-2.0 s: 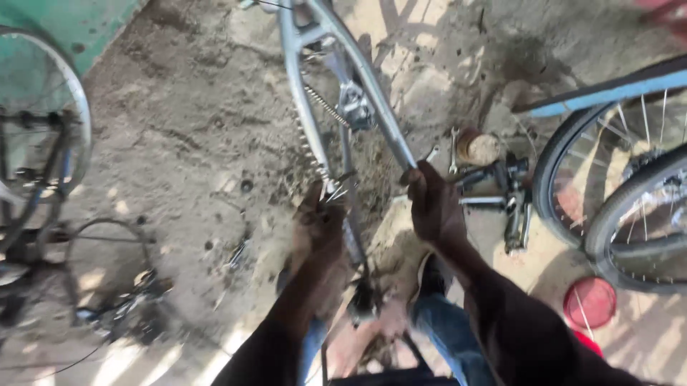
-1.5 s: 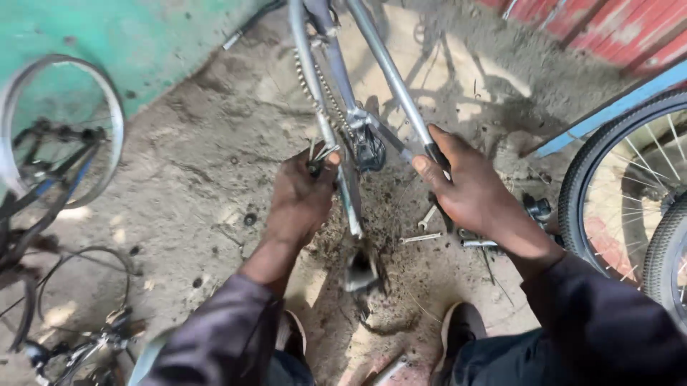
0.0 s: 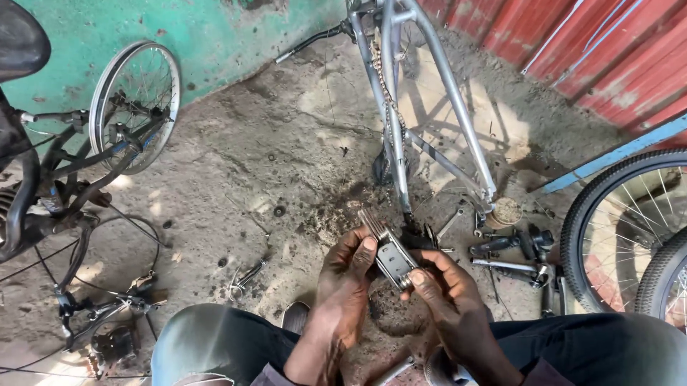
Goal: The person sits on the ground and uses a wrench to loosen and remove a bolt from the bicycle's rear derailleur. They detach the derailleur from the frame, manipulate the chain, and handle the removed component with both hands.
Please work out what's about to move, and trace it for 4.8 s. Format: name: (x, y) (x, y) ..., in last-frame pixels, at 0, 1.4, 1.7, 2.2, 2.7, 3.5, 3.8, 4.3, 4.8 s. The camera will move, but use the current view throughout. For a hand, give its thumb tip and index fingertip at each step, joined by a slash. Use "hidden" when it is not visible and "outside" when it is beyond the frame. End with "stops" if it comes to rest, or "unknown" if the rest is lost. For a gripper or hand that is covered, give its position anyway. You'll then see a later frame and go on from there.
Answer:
folding hex key multi-tool: (392, 257) (383, 272) (385, 266) (394, 264) (397, 264) (415, 279) (413, 274) stops
left hand: (364, 245)/(374, 236) (351, 244)/(380, 250) (354, 240)/(379, 256) (381, 245)/(387, 268) (359, 242)/(372, 253) (415, 262)/(415, 260) (412, 257)/(418, 258) (423, 270)/(420, 261) (439, 283)/(436, 265)
right hand: (414, 283)/(406, 265) (385, 325)/(410, 255) (403, 294)/(401, 271) (423, 275)/(415, 255) (426, 266)/(412, 255) (429, 255)/(427, 242) (429, 261)/(424, 251) (435, 266)/(432, 261) (434, 259)/(434, 239)

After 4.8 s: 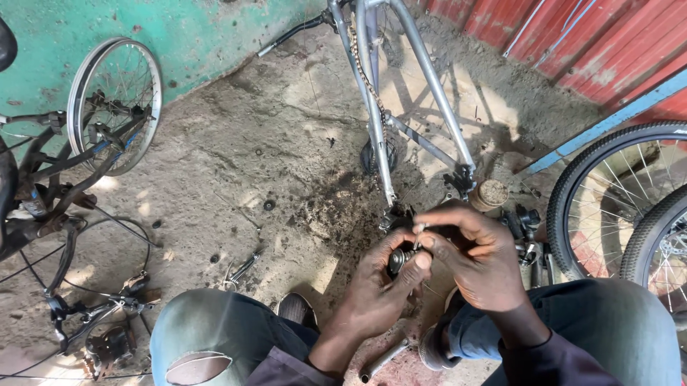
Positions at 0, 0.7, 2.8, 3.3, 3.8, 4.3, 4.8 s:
silver bicycle frame: (386, 93) (386, 93) (386, 93) (386, 93) (386, 93) (371, 113) (331, 136)
folding hex key multi-tool: (404, 258) (336, 212) hidden (392, 209) (398, 208) (363, 231) (372, 228)
rear derailleur: (396, 218) (396, 218) (396, 218) (396, 218) (396, 218) (399, 225) (364, 225)
left hand: (427, 266)/(424, 249) (344, 184)/(346, 173) (301, 118)/(308, 131) (394, 211)/(401, 201) (414, 215)/(418, 203) (370, 235)/(374, 231) (353, 218)/(351, 220)
right hand: (421, 243)/(420, 223) (479, 190)/(471, 181) unknown

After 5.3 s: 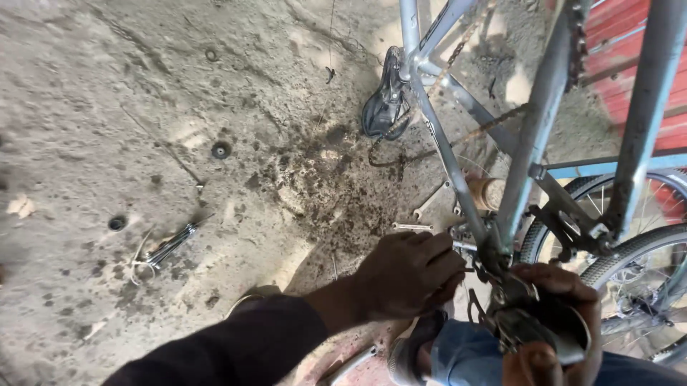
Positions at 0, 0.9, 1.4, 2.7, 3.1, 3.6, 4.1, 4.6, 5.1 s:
silver bicycle frame: (521, 123) (623, 125) (631, 122) (625, 90) (607, 73) stops
folding hex key multi-tool: (459, 268) (493, 295) (432, 246) hidden hidden (532, 381) (481, 304) (486, 322) (460, 293)
rear derailleur: (531, 316) (618, 336) (653, 344) outside outside outside outside outside outside
left hand: (457, 270)/(452, 264) (493, 296)/(486, 291) (492, 280)/(493, 285) (506, 271)/(478, 278) (485, 264)/(456, 288) outside/(526, 324) (497, 247)/(489, 290) (502, 347)/(477, 285) (472, 270)/(449, 288)
right hand: (539, 341)/(552, 286) (536, 338)/(542, 287) (547, 337)/(548, 290) (535, 331)/(563, 289) (579, 376)/(578, 307) (560, 357)/(564, 288) (557, 347)/(542, 272) (553, 338)/(537, 267) (547, 337)/(530, 265)

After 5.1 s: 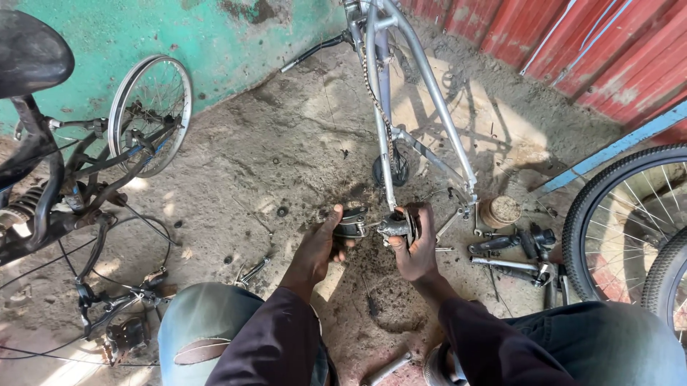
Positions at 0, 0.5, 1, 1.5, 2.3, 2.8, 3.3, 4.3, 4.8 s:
left hand: (339, 205)/(351, 230) (351, 213)/(342, 219) (374, 243)/(356, 218) (376, 242)/(359, 220) (374, 245)/(360, 216) (378, 243)/(363, 217) (377, 245)/(363, 227) (348, 228)/(348, 240) (359, 245)/(349, 223)
right hand: (391, 235)/(395, 209) (392, 238)/(396, 208) (397, 239)/(406, 217) (426, 241)/(403, 214) (409, 220)/(407, 221) (407, 223)/(403, 222) (409, 218)/(402, 216) stops

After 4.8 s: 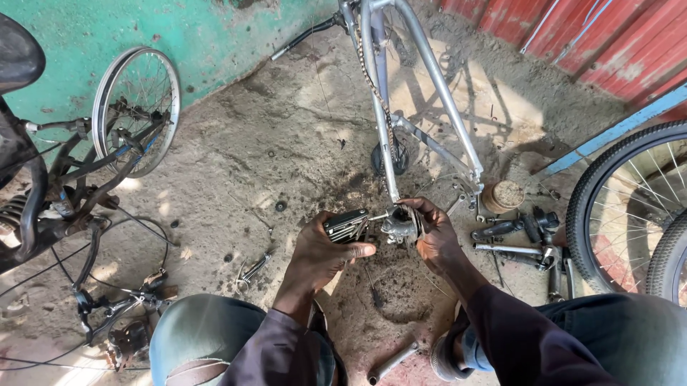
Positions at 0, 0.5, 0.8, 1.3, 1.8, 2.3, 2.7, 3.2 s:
left hand: (357, 242)/(345, 217) (358, 244)/(351, 227) (379, 236)/(350, 213) (357, 226)/(350, 217) (359, 222)/(360, 216) (352, 215)/(352, 222) (353, 211)/(354, 217) (355, 233)/(351, 232)
right hand: (413, 206)/(403, 204) (414, 207)/(404, 205) (413, 207)/(403, 204) (434, 235)/(435, 231) (380, 252)/(370, 250) (376, 233)/(374, 240) (374, 232)/(370, 214) (367, 221)/(354, 231)

